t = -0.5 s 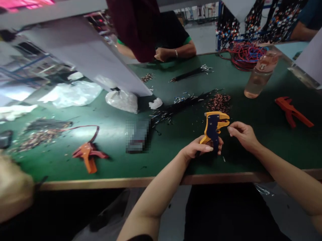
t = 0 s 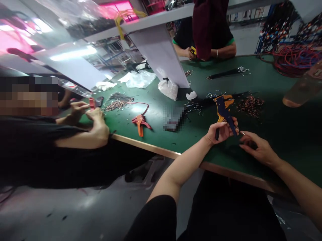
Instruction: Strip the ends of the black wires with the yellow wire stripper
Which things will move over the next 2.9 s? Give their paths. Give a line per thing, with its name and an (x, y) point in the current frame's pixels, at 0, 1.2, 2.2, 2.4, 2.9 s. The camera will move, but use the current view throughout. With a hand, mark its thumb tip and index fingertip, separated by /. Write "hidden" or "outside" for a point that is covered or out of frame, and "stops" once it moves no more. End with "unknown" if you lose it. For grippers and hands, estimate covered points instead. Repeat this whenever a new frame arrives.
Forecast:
yellow and navy wire stripper: (223, 110) (237, 119) (239, 121) stops
short black wire: (243, 135) (270, 128) (271, 130) stops
left hand: (226, 124)/(235, 121) (238, 141)/(246, 132) (240, 141)/(247, 132) (240, 140)/(245, 134) (242, 141)/(241, 137)
right hand: (241, 144)/(238, 134) (274, 126)/(267, 127) (273, 125)/(267, 131) stops

